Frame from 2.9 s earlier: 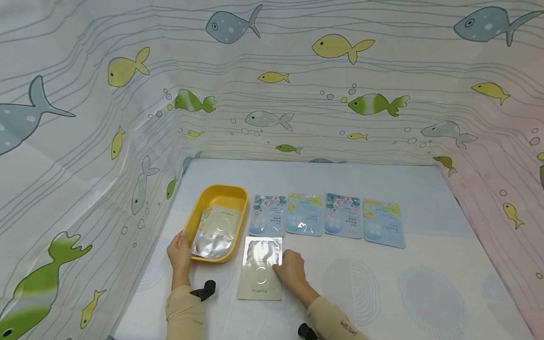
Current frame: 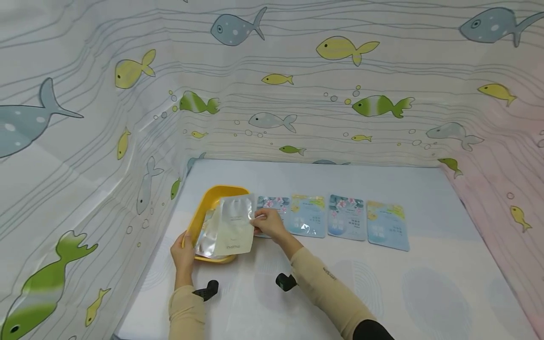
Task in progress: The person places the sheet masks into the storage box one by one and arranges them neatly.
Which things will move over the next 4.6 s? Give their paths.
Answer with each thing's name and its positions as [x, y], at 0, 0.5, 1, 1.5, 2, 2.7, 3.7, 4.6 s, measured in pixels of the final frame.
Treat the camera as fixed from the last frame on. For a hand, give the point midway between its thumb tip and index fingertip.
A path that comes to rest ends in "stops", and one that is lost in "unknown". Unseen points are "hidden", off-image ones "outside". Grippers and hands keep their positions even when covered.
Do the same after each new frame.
cream and silver sheet mask packet: [235, 225] [228, 222] [225, 223] [223, 226] [221, 230] stops
right hand: [246, 221] [238, 219] [233, 222] [231, 223] [229, 227] [228, 229] [235, 227] [287, 220]

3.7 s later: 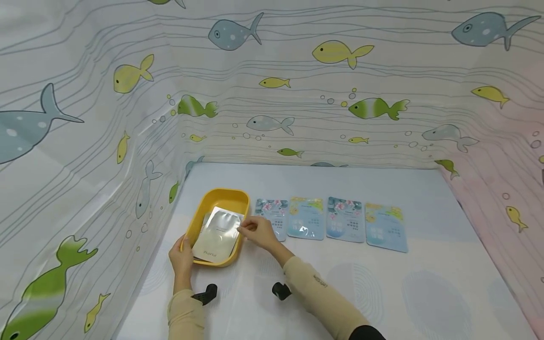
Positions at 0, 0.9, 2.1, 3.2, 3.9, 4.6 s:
right hand: [234, 230] [285, 222] [339, 215] [388, 224] [411, 237] [402, 242]

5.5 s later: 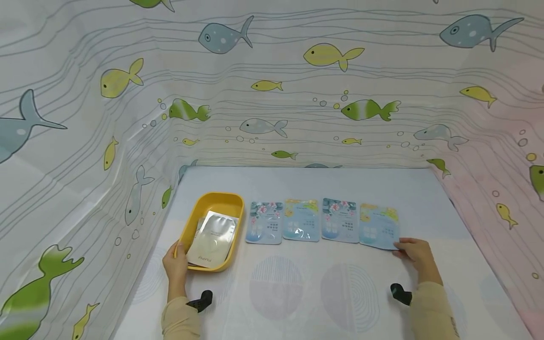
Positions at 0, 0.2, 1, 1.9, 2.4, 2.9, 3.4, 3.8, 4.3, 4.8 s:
blue sheet mask packet with yellow flowers: [379, 227] [379, 226] [380, 221] [346, 216] [321, 215] [298, 220] [283, 221] [272, 224] [256, 227] [242, 228]
right hand: [394, 245] [393, 246] [394, 240] [364, 232] [339, 228] [315, 231] [300, 229] [289, 231] [272, 232] [256, 233]

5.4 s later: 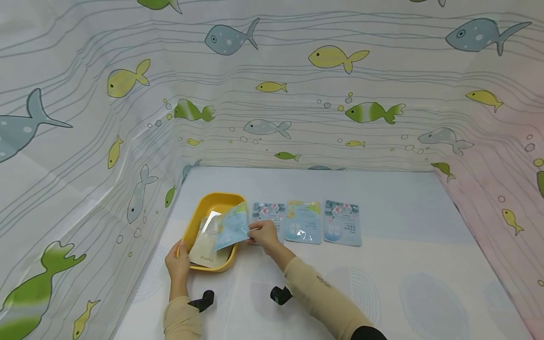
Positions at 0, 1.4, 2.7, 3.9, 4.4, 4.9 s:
blue sheet mask packet with yellow flowers: [232, 227] [216, 239] stops
right hand: [242, 233] [229, 248] [276, 230] [332, 224] [350, 228] [359, 233]

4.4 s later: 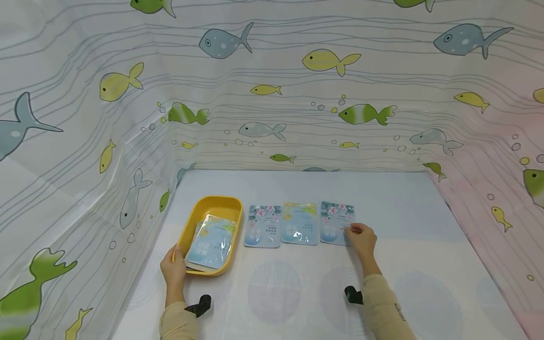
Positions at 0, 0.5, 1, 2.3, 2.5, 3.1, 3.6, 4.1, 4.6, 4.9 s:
blue sheet mask packet with pink flowers: [337, 223] [337, 223] [338, 224] [341, 225] [341, 223] [328, 217] [310, 214] [292, 214] [269, 216] [258, 219]
right hand: [345, 228] [354, 233] [352, 237] [352, 239] [353, 236] [340, 231] [323, 228] [305, 226] [282, 227] [269, 229]

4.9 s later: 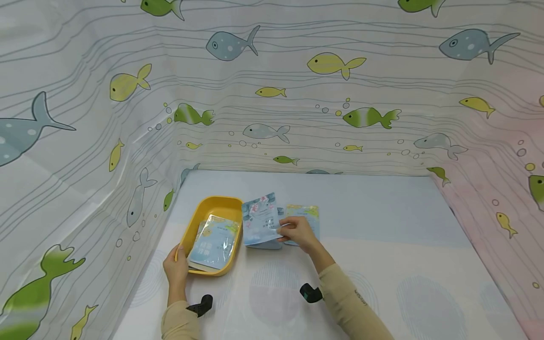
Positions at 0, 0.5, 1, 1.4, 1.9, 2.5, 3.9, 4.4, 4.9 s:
blue sheet mask packet with pink flowers: [261, 220] [242, 226] [232, 229] [228, 233] [219, 241] [212, 243] stops
right hand: [272, 230] [253, 233] [241, 238] [235, 242] [226, 250] [222, 256] [256, 238] [270, 236] [284, 237]

